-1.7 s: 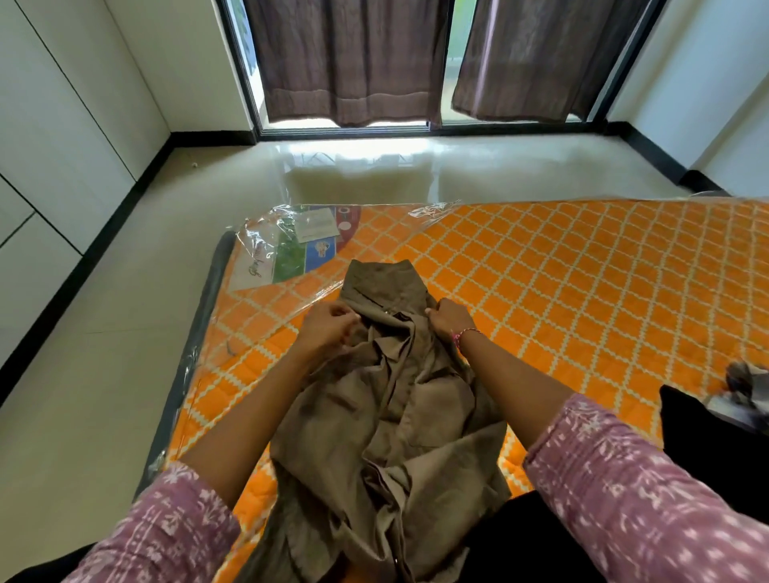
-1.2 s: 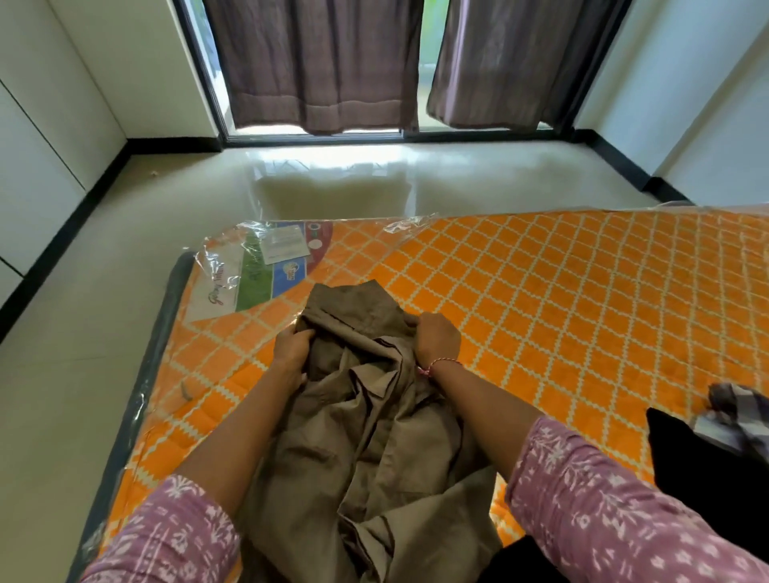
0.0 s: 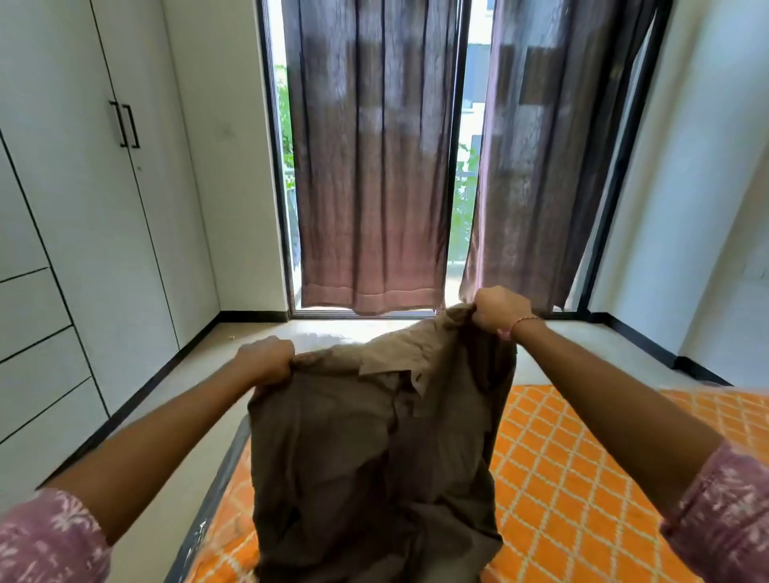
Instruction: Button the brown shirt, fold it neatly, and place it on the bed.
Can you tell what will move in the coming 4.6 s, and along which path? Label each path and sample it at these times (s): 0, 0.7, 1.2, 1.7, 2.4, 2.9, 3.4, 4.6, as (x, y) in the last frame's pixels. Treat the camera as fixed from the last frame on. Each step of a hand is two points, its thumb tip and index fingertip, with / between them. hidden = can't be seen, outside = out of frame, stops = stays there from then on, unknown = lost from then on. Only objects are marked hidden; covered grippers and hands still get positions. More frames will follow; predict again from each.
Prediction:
brown shirt: (380, 457) (378, 349) (394, 367) (390, 389) (359, 272) (373, 473) (365, 505) (380, 533)
left hand: (291, 364)/(288, 360) (285, 226)/(291, 212) (277, 310)/(266, 305) (309, 331)/(325, 335) (270, 234)/(248, 214) (276, 559)/(249, 520) (310, 571)/outside outside/(337, 557)
right hand: (476, 310)/(479, 308) (504, 212)/(490, 214) (483, 267)/(483, 270) (438, 305)/(429, 305) (444, 219)/(432, 195) (477, 517)/(464, 481) (451, 547)/(459, 572) (418, 569)/(435, 536)

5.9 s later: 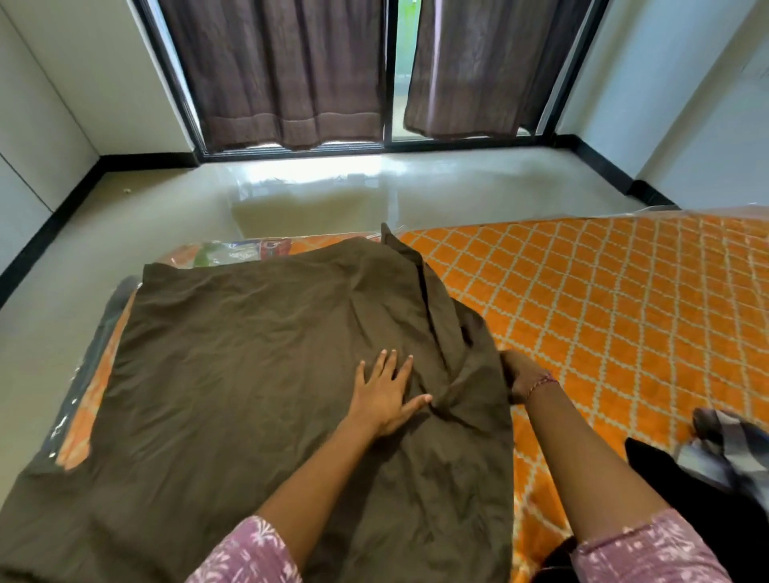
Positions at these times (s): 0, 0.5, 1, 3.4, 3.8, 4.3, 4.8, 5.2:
brown shirt: (288, 415) (284, 405) (305, 405) (352, 393) (374, 384) (334, 385) (292, 363) (303, 375)
left hand: (426, 393)/(408, 352) (431, 406)/(410, 357) (511, 336)/(506, 345) (536, 464)/(514, 398) (584, 445)/(575, 387) (406, 338)/(389, 309) (375, 344)/(360, 308) (356, 336)/(342, 302)
right hand: (489, 355)/(477, 365) (502, 311)/(491, 312) (515, 324)/(495, 339) (674, 314)/(666, 304) (660, 342)/(669, 318) (442, 310)/(444, 312) (403, 263)/(419, 243) (427, 263)/(432, 256)

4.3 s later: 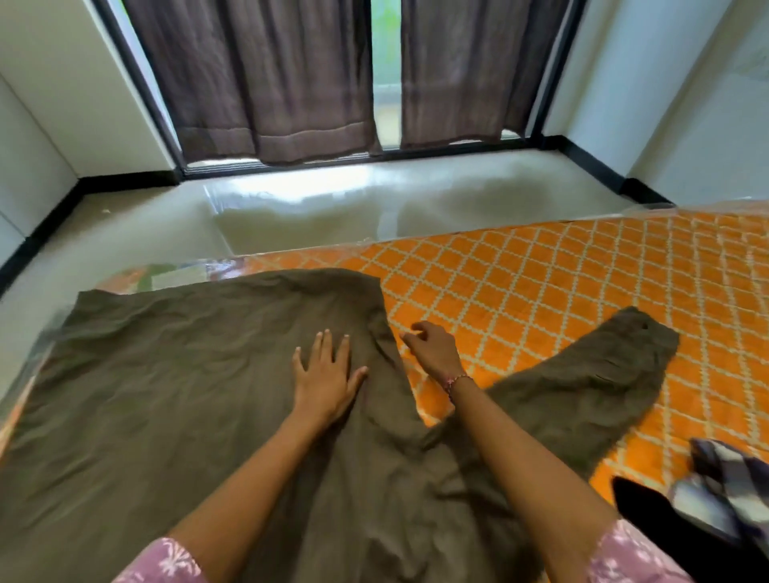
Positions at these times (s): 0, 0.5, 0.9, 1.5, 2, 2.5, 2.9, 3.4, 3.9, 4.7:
brown shirt: (270, 421) (230, 395) (244, 408) (254, 396) (241, 412) (232, 459) (197, 485) (226, 501) (256, 507) (268, 554)
left hand: (353, 363)/(337, 331) (321, 371)/(306, 330) (299, 362)/(287, 324) (137, 298)/(110, 313) (120, 339)/(97, 317) outside outside outside/(152, 524) outside outside
right hand: (394, 329)/(399, 330) (355, 277)/(375, 254) (382, 276)/(389, 268) (293, 311)/(320, 285) (272, 310)/(299, 280) (53, 488)/(82, 425) (24, 510)/(60, 447) (96, 456)/(149, 435) (100, 530)/(157, 477) (348, 446)/(353, 428)

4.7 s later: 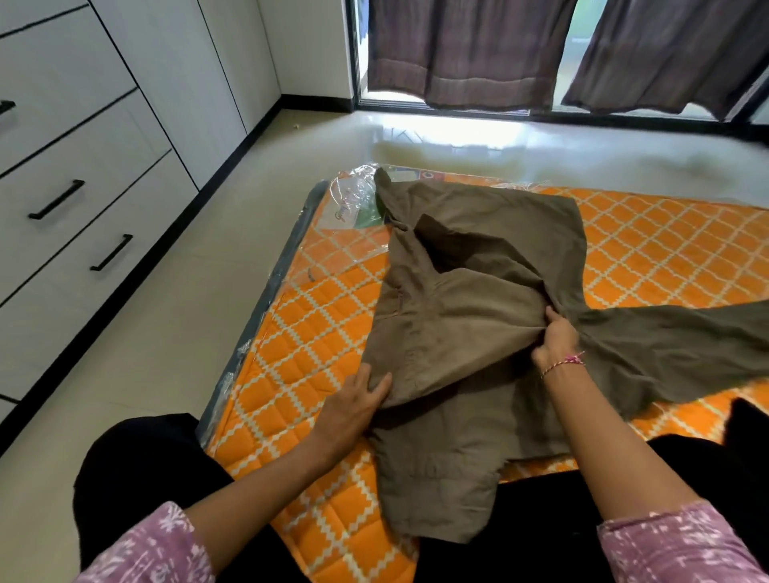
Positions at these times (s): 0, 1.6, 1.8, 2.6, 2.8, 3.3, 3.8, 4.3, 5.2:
brown shirt: (481, 343) (494, 329) (501, 321) (508, 307) (498, 313) (489, 319) (481, 274) (483, 278) (475, 298)
left hand: (363, 403)/(382, 382) (537, 355)/(530, 308) (540, 357)/(526, 308) (622, 350)/(614, 297) (612, 367)/(602, 325) (439, 244)/(408, 230) (402, 180)/(411, 187) (438, 194)/(427, 199) (456, 307)/(430, 295)
right hand: (539, 305)/(538, 299) (592, 312)/(555, 312) (588, 313)/(561, 312) (743, 279)/(734, 265) (767, 294)/(739, 281) (521, 254)/(523, 242) (404, 203)/(401, 209) (460, 202)/(457, 202) (470, 285)/(483, 301)

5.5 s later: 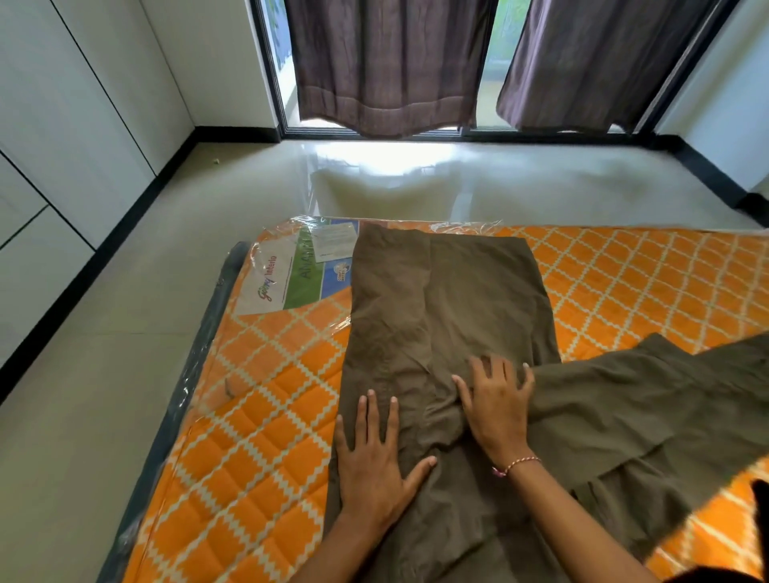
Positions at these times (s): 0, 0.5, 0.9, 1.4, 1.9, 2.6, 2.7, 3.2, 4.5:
brown shirt: (451, 415) (464, 454) (473, 462) (472, 431) (477, 424) (445, 375) (446, 381) (452, 408) (461, 458)
left hand: (429, 465)/(387, 428) (380, 559)/(339, 498) (428, 518)/(378, 481) (519, 487)/(484, 430) (487, 332)/(483, 312) (398, 314)/(413, 315) (400, 322)/(412, 323) (399, 378)/(408, 391) (485, 515)/(448, 434)
right hand: (450, 383)/(463, 368) (394, 524)/(412, 455) (561, 432)/(582, 414) (634, 397)/(607, 394) (571, 286)/(538, 285) (390, 298)/(412, 278) (401, 303)/(422, 280) (474, 354)/(472, 362) (494, 387)/(495, 401)

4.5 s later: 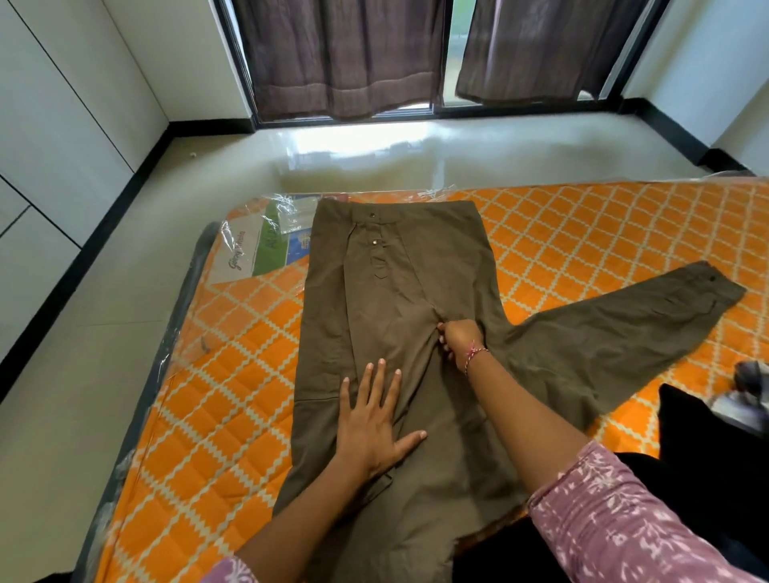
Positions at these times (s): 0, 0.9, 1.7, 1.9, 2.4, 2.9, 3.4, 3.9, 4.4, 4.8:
brown shirt: (408, 385) (404, 361) (418, 365) (405, 375) (372, 400) (363, 410) (357, 413) (360, 393) (355, 358) (361, 321)
left hand: (425, 424)/(395, 364) (538, 389)/(518, 349) (382, 278)/(401, 261) (286, 289)/(339, 274) (300, 333)/(336, 326) (274, 379)/(293, 371) (182, 377)/(186, 364) (308, 341)/(311, 316) (236, 314)/(208, 301) (388, 219)/(397, 232)
right hand: (440, 326)/(438, 336) (632, 329)/(632, 337) (374, 345)/(366, 298) (369, 369)/(340, 330) (396, 407)/(384, 347) (371, 431)/(357, 386) (338, 450)/(329, 419) (358, 363)/(362, 332) (354, 289)/(361, 267) (373, 257)/(379, 226)

